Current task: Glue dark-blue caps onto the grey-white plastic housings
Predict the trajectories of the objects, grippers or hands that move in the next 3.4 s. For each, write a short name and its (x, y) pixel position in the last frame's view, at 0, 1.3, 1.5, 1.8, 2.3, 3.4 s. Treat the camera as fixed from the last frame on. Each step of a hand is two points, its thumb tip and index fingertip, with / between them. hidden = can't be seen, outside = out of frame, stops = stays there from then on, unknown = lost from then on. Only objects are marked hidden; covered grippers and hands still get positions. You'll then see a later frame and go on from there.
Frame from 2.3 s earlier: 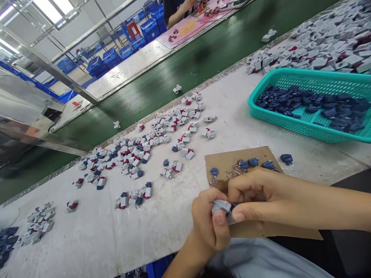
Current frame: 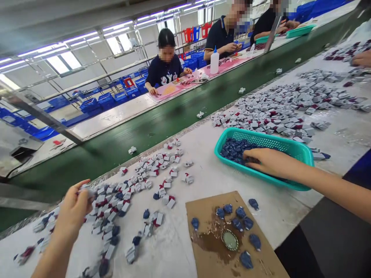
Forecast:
grey-white plastic housing: (87, 190) (191, 277) (194, 277) outside outside (191, 276)
dark-blue cap: hidden hidden (225, 244) (217, 276) outside outside
left hand: (100, 185)/(94, 184) outside/(194, 262) outside/(193, 261) outside/(197, 269) outside/(203, 259) (174, 260)/outside
right hand: (245, 163)/(244, 164) (234, 238)/(238, 249) (227, 245)/(234, 252) outside outside (200, 255)/(204, 268)

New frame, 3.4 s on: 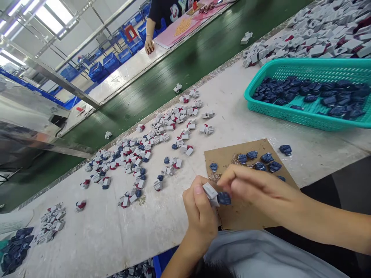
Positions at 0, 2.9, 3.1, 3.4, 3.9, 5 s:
grey-white plastic housing: (210, 194) (106, 213) stops
dark-blue cap: (224, 198) (107, 206) stops
grey-white plastic housing: hidden hidden (135, 192) (186, 183) (196, 183) (220, 192)
dark-blue cap: hidden hidden hidden hidden (278, 96) (247, 182)
right hand: (222, 177)/(222, 190) (270, 101)/(263, 102) (271, 98)/(269, 103) (268, 97)/(270, 102) (274, 97)/(274, 95) (247, 180)/(255, 188)

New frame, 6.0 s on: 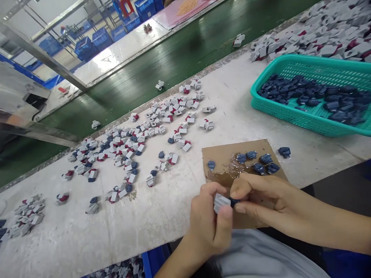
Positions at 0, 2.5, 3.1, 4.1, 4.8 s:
grey-white plastic housing: hidden (138, 178) (207, 203) (221, 213) (231, 210)
dark-blue cap: hidden hidden (259, 179) (247, 208) (244, 210)
left hand: (229, 206)/(229, 195) (130, 177)/(137, 169) (214, 200)/(212, 188) (231, 212)/(221, 197) (241, 215)/(231, 201)
right hand: (231, 206)/(237, 209) (268, 95)/(270, 97) (252, 181)/(250, 177) (242, 206)/(259, 206) (238, 224)/(254, 214)

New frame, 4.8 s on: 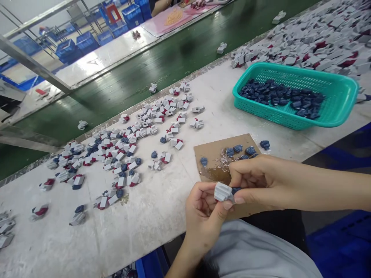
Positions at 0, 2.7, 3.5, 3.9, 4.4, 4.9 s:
grey-white plastic housing: (224, 193) (137, 191) stops
dark-blue cap: (235, 191) (145, 182) stops
grey-white plastic housing: hidden (179, 188) (202, 184) (198, 188) (212, 195) (215, 191)
dark-blue cap: hidden (250, 161) (239, 170) (236, 171) (228, 189) (223, 199)
left hand: (233, 201)/(223, 189) (179, 184)/(174, 179) (206, 177)/(208, 181) (188, 175)/(198, 186) (204, 185)/(214, 192) (207, 177)/(212, 185)
right hand: (231, 208)/(244, 198) (253, 152)/(250, 155) (239, 172)/(245, 176) (237, 171)/(245, 177) (228, 190)/(234, 197) (216, 201)/(231, 201)

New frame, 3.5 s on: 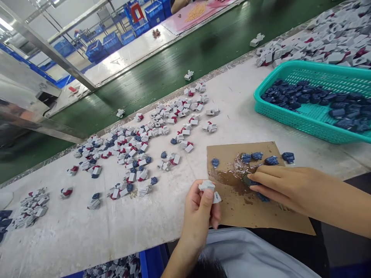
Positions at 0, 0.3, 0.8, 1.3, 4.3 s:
grey-white plastic housing: (209, 191) (206, 193) (222, 201) (223, 197) (155, 193)
dark-blue cap: (253, 181) (250, 181) (240, 198) (231, 207) (160, 186)
left hand: (214, 186)/(216, 189) (195, 182)/(205, 193) (210, 195)/(221, 202) (215, 187)/(219, 195) (85, 188)/(88, 180)
right hand: (253, 185)/(259, 188) (249, 183)/(259, 191) (236, 204)/(243, 213) (222, 213)/(240, 215) (317, 121)/(306, 122)

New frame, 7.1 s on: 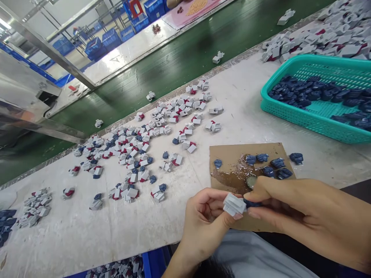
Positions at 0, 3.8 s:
left hand: (257, 220)/(236, 201) (167, 79)/(164, 78)

